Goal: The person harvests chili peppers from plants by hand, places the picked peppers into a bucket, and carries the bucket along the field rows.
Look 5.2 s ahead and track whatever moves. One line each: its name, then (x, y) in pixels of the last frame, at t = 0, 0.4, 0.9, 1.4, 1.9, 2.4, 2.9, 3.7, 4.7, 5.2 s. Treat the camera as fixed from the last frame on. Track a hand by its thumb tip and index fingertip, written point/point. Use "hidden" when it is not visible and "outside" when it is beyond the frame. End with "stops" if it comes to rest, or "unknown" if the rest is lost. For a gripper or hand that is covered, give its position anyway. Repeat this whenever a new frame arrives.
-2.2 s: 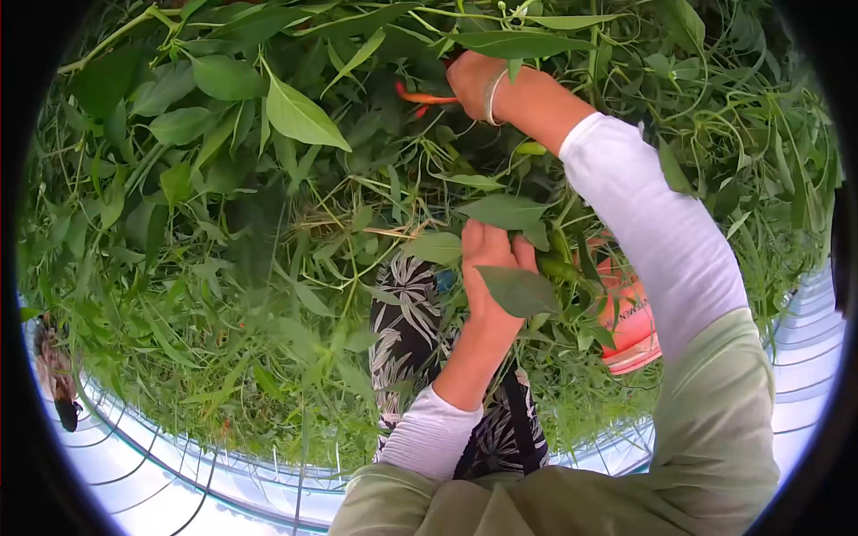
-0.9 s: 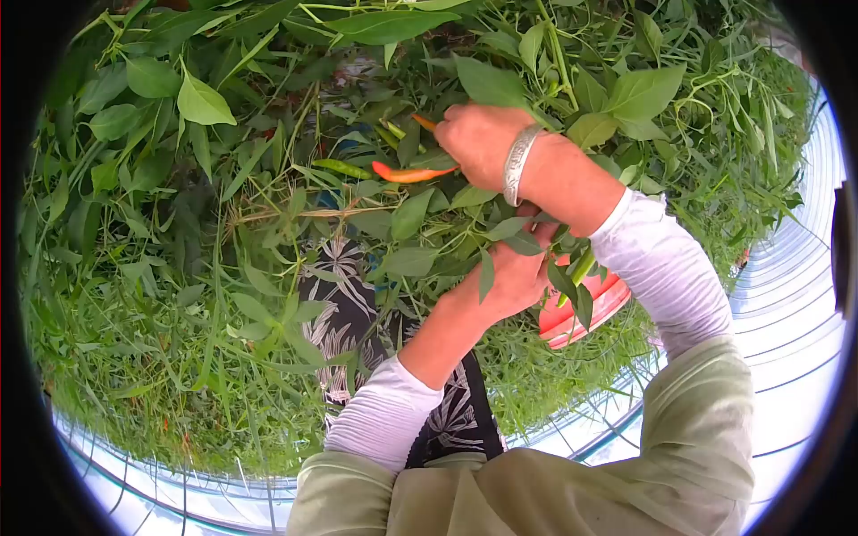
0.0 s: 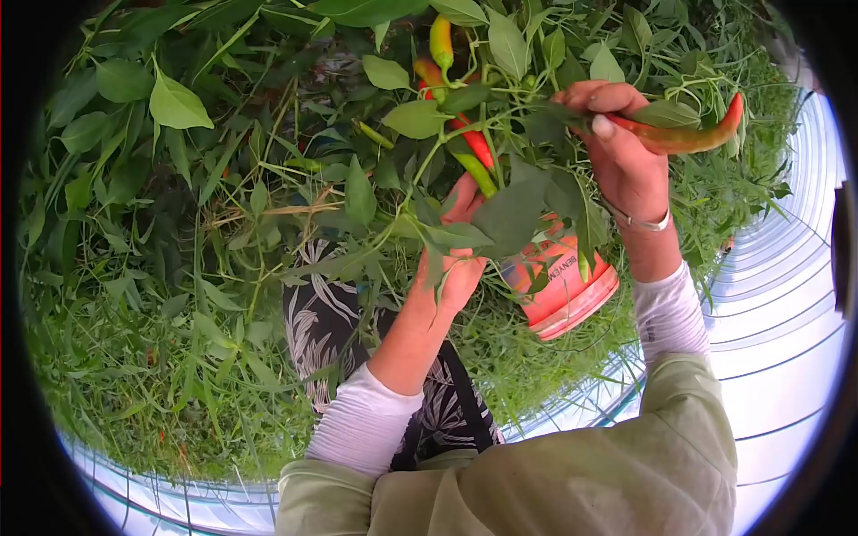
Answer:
bunch of orange-red chili peppers: (670, 134) (568, 149) (550, 176) (556, 270) (620, 296) (421, 180) (400, 96) (405, 131) (315, 505) (604, 342)
left hand: (493, 214)/(492, 174) (476, 197)/(485, 187) (474, 204)/(479, 190) (496, 212)/(494, 183) (483, 225)/(480, 211) (510, 242)/(490, 214) (487, 235)/(480, 212) (475, 230)/(482, 214) (484, 227)/(472, 197) (480, 222)/(475, 210)
right hand: (590, 138)/(576, 119) (517, 191)/(509, 156) (488, 180)/(492, 148) (504, 242)/(511, 219) (561, 290)/(561, 267) (470, 176)/(449, 161) (422, 82)/(425, 75) (423, 136)/(422, 119) (341, 433)/(336, 425) (600, 342)/(605, 333)

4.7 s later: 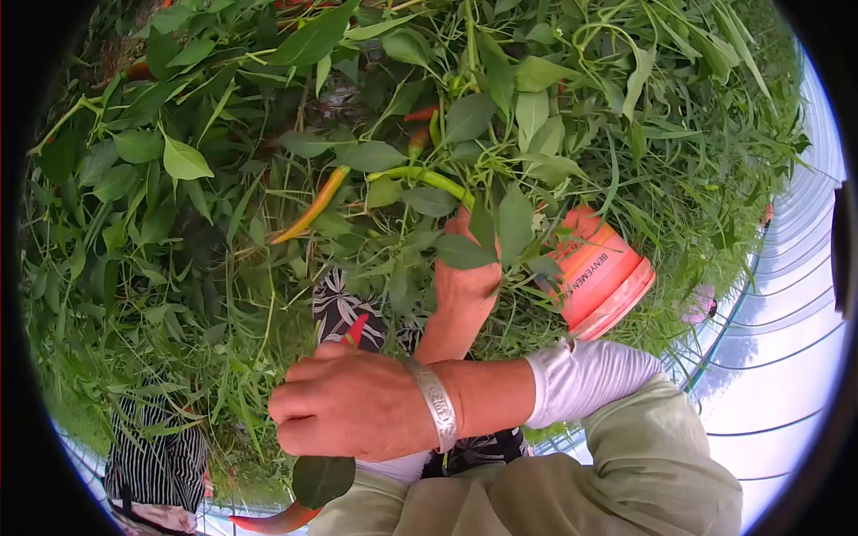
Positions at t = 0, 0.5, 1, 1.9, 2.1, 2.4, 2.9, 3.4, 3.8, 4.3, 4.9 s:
bunch of orange-red chili peppers: (306, 498) (647, 339) hidden hidden hidden hidden hidden hidden hidden hidden hidden
bunch of red chili peppers: hidden hidden (352, 37) (352, 37) (352, 37) (352, 37) (352, 37) (352, 37) (358, 69) (552, 284) (415, 71)
left hand: (493, 233)/(477, 205) (490, 229)/(485, 218) (487, 239)/(482, 224) (319, 99)/(286, 117) (294, 101)/(294, 119) (322, 97)/(323, 95) (335, 94)/(342, 81) (389, 106)/(374, 99) (418, 117)/(396, 96) (424, 148)/(418, 126) (424, 153)/(415, 130)
right hand: (338, 436)/(331, 428) (643, 339)/(647, 330) (549, 102)/(533, 53) (409, 55)/(394, 24) (409, 56)/(392, 31) (427, 64)/(407, 47) (432, 66)/(411, 55) outside (384, 15)/(371, 5) (463, 314)/(419, 241) (397, 93)/(406, 65)

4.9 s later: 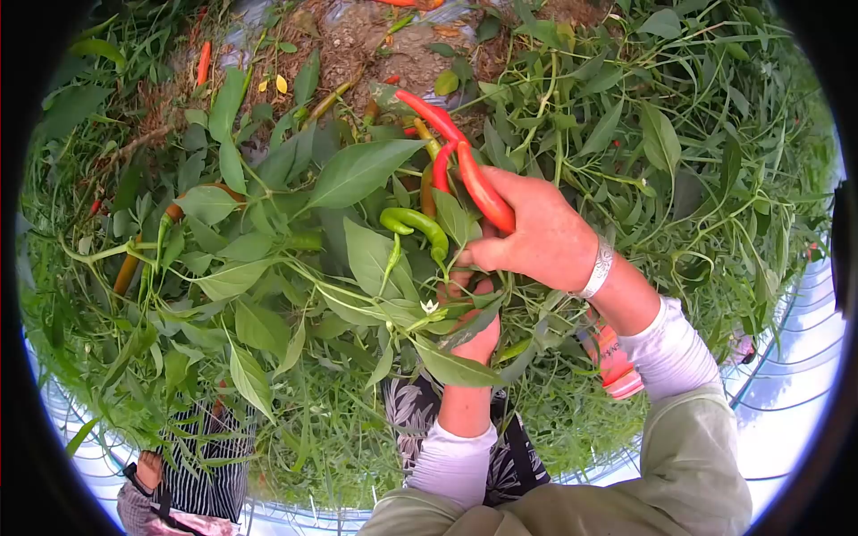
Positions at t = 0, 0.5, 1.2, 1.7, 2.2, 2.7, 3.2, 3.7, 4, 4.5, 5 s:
bunch of red chili peppers: (480, 188) (610, 389) (542, 50) (452, 106) (541, 211) (659, 384) hidden hidden hidden hidden hidden
left hand: (486, 274)/(479, 248) (471, 264)/(483, 253) (499, 274)/(487, 262) (500, 275)/(490, 266) (508, 278)/(506, 272) (475, 275)/(473, 254) (508, 278)/(502, 252) (489, 280)/(483, 267) (474, 265)/(471, 254) (476, 280)/(471, 267) (474, 290)/(467, 277)
right hand: (469, 253)/(476, 208) (545, 455)/(511, 391) (494, 20)/(505, 46) (444, 151)/(449, 115) (507, 258)/(519, 209) (664, 406)/(665, 370) (685, 382)/(690, 379) (386, 161)/(384, 154) (369, 179)/(369, 167) (383, 216)/(384, 202) (417, 243)/(417, 228)

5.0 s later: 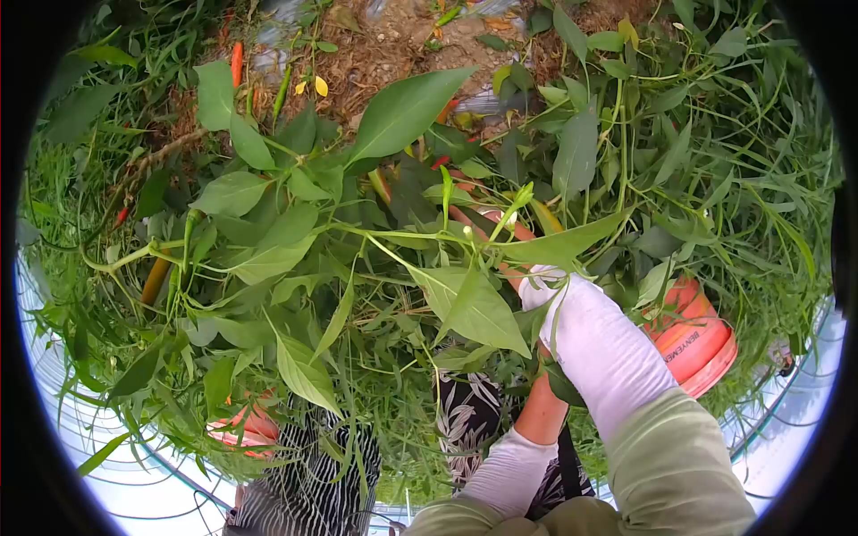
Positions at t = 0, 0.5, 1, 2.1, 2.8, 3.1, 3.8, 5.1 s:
single red chili pepper: hidden hidden hidden hidden (644, 476) (712, 435) hidden hidden
left hand: (539, 308)/(531, 293) (537, 298)/(526, 284) (538, 300)/(525, 286) (545, 317)/(534, 296) (461, 393)/(433, 325) (400, 471)/(379, 424) outside/(460, 532) (705, 468)/(705, 436)
right hand: (478, 255)/(477, 239) (457, 228)/(456, 216) (456, 214)/(454, 205) (466, 256)/(459, 236) (606, 523)/(603, 511) (697, 444)/(696, 435) (613, 498)/(612, 485) (652, 505)/(652, 493)

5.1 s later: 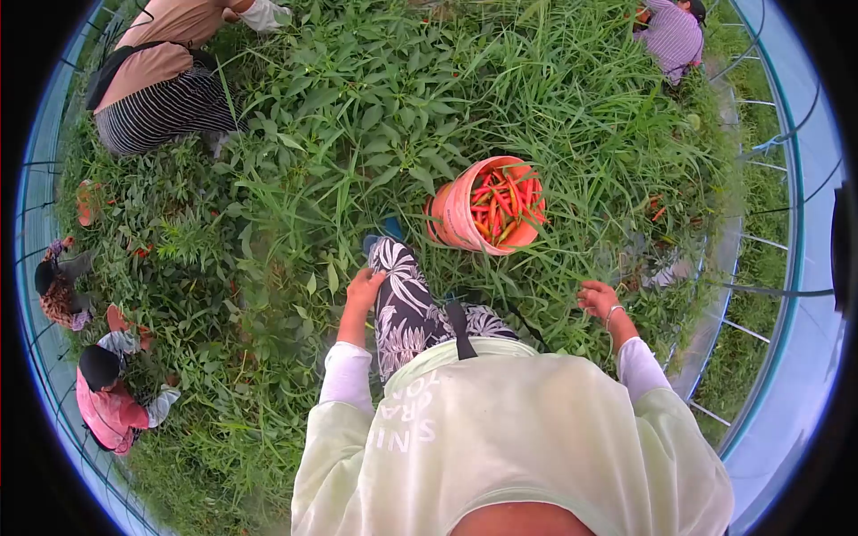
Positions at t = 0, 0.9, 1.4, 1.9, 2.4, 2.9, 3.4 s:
orange plastic bucket: (488, 208) (490, 213) (492, 172) (521, 62) (539, 57) (538, 54) (528, 52)
left hand: (383, 273)/(369, 269) (399, 250)/(370, 221) (392, 220)/(365, 194) (392, 195)/(369, 192) (423, 192)/(392, 175) (438, 191)/(404, 183) (454, 202)/(418, 196)
right hand: (583, 294)/(578, 286) (503, 250)/(498, 250) (509, 202)/(503, 205) (585, 69)/(580, 79) (560, 66)/(556, 69) (576, 45)/(570, 49) (549, 50)/(544, 54)

